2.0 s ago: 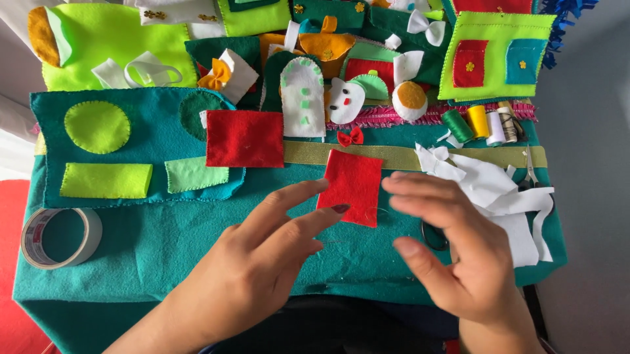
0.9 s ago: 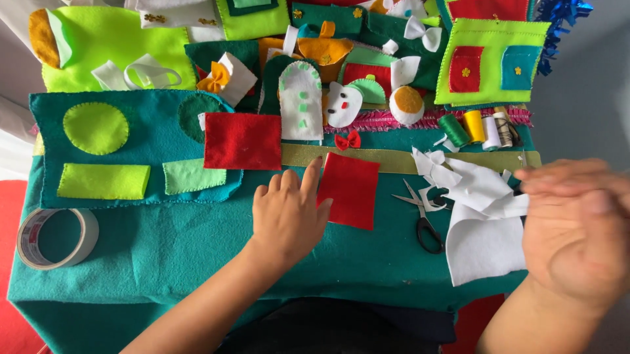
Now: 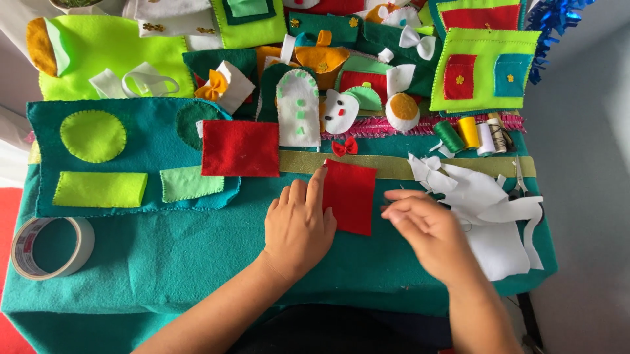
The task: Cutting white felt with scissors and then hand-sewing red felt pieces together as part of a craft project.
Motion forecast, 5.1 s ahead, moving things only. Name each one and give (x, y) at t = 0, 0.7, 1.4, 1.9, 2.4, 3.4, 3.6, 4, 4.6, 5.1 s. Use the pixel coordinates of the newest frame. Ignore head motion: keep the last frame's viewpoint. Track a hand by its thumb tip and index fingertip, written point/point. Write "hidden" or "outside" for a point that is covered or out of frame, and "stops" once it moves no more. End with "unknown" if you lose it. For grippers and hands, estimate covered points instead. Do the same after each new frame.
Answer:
red felt piece with white felt backing: (350, 196) (352, 186) (321, 191) (353, 246) (343, 242) (338, 239) (342, 241) (362, 275) (340, 242) (346, 251)
sewing needle with green thread: hidden hidden hidden hidden hidden hidden hidden (379, 312) (448, 230) (494, 175)
left hand: (325, 213)/(322, 169) (339, 206)/(308, 158) (314, 214)/(324, 195) (342, 283)/(357, 270) (356, 286)/(349, 285) (359, 282)/(364, 277) (361, 276)/(365, 271) (363, 300)/(372, 295) (355, 260)/(355, 256) (335, 248)/(351, 243)
right hand: (394, 213)/(388, 213) (373, 198)/(365, 197) (385, 222)/(377, 217) (381, 283)/(378, 271) (380, 290)/(377, 289) (373, 276)/(383, 283) (395, 275)/(395, 261) (362, 269)/(355, 267) (360, 240)/(359, 242) (499, 178)/(506, 172)

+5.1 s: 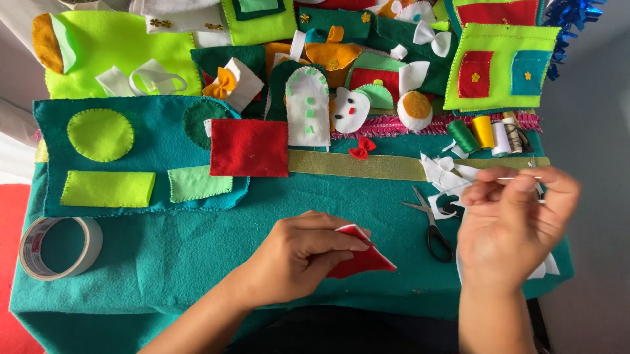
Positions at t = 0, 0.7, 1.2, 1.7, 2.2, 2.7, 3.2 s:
red felt piece with white felt backing: (360, 256) (368, 269) (369, 259) (366, 259) (365, 255) stops
sewing needle with green thread: (516, 178) (569, 170) (475, 209) (376, 249) hidden hidden hidden
left hand: (348, 252)/(364, 247) (356, 274)/(371, 271) (353, 266)/(375, 263) (352, 269)/(373, 268) (351, 265)/(377, 263) (364, 274)/(366, 267) (363, 272)/(373, 262)
right hand: (521, 181)/(528, 175) (578, 168)/(581, 168) (410, 244)/(405, 238) (390, 250)/(382, 243) (388, 262)/(391, 252) (375, 260)/(377, 259) (375, 258)/(375, 253)

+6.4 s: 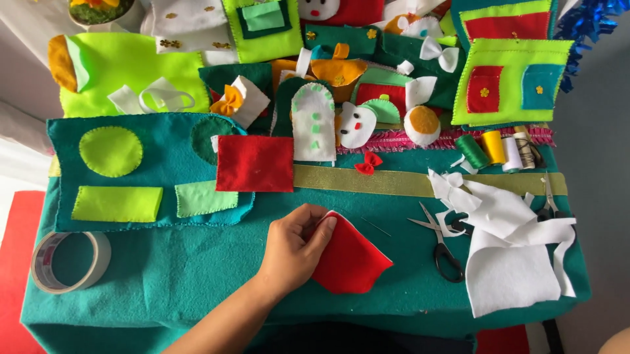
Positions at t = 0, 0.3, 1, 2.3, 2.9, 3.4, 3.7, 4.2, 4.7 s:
red felt piece with white felt backing: (349, 256) (348, 256) (351, 260) (333, 250) (336, 255) (341, 260) (341, 266) (344, 273) (345, 273)
sewing needle with green thread: (377, 227) (377, 227) (377, 227) hidden hidden hidden (345, 241) stops
left hand: (331, 220)/(333, 222) (331, 220)/(332, 221) (334, 224)/(337, 224) (312, 214)/(319, 216) (318, 220)/(325, 220) (327, 230)/(331, 226) (332, 235)/(334, 228) (338, 240)/(338, 235) (338, 239)/(338, 235)

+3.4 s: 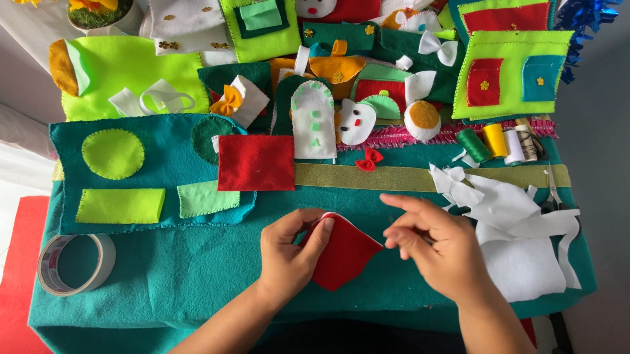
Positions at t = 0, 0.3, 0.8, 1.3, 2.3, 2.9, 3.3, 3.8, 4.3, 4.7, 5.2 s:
red felt piece with white felt backing: (344, 252) (343, 258) (346, 265) (347, 264) (353, 267) (355, 262) (355, 261) (348, 265) (350, 267) (356, 266) (357, 268)
sewing needle with green thread: hidden (347, 234) (346, 234) (347, 231) hidden (548, 228) (439, 239) (357, 247) (358, 240) hidden hidden
left hand: (329, 222)/(332, 219) (334, 227)/(336, 221) (339, 232)/(339, 227) (340, 231)/(339, 227) (346, 240)/(349, 232) (340, 233)/(347, 219) (337, 232)/(344, 221) (341, 248)/(352, 238) (341, 243)/(351, 236) (345, 239)/(349, 230) (345, 235)/(350, 231)
right hand: (391, 233)/(385, 212) (355, 247)/(350, 237) (351, 245)/(346, 243) (354, 244)/(349, 243) (360, 230)/(354, 218) (503, 233)/(511, 224) (463, 255)/(450, 245) (363, 263)/(359, 272) (368, 248)/(364, 246) (396, 223)/(377, 219) (629, 234)/outside

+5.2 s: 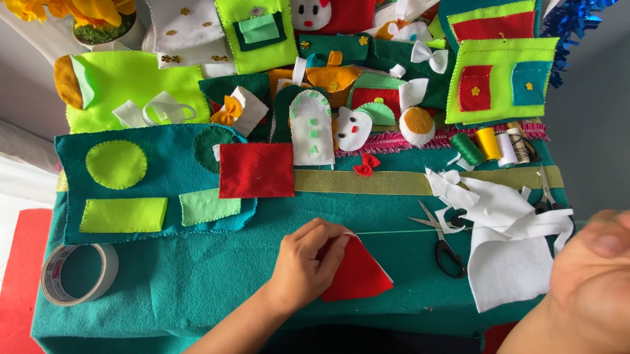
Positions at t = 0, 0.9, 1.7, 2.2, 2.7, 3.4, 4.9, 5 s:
sewing needle with green thread: hidden hidden hidden hidden (359, 255) (371, 242) hidden hidden
right hand: (617, 228)/(618, 201) (360, 249)/(349, 239) (368, 228)/(366, 223) (396, 246)/(382, 244) (365, 261)/(364, 270) (390, 245)/(382, 240) (429, 248)/(428, 228) (396, 253)/(391, 247)

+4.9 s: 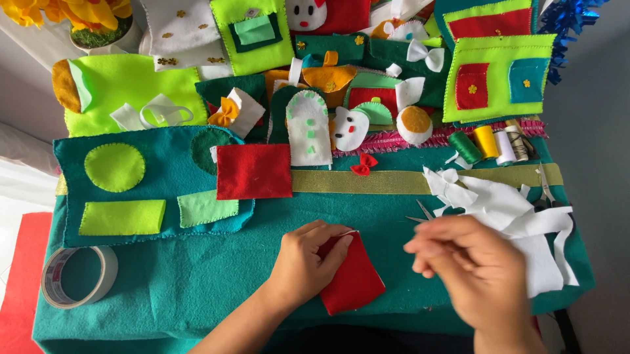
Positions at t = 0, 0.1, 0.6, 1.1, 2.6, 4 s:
red felt piece with white felt backing: (351, 275) (351, 274) (350, 276) (349, 272) (349, 271) (352, 295)
left hand: (348, 238)/(353, 228) (346, 237)/(351, 228) (350, 240)/(351, 233) (346, 237)/(348, 226) (344, 235)/(344, 227) (351, 256)/(360, 260)
right hand: (424, 247)/(423, 228) (392, 253)/(386, 246) (368, 235)/(365, 235) (368, 248)/(358, 241) (362, 235)/(367, 239) (382, 197)/(378, 199)

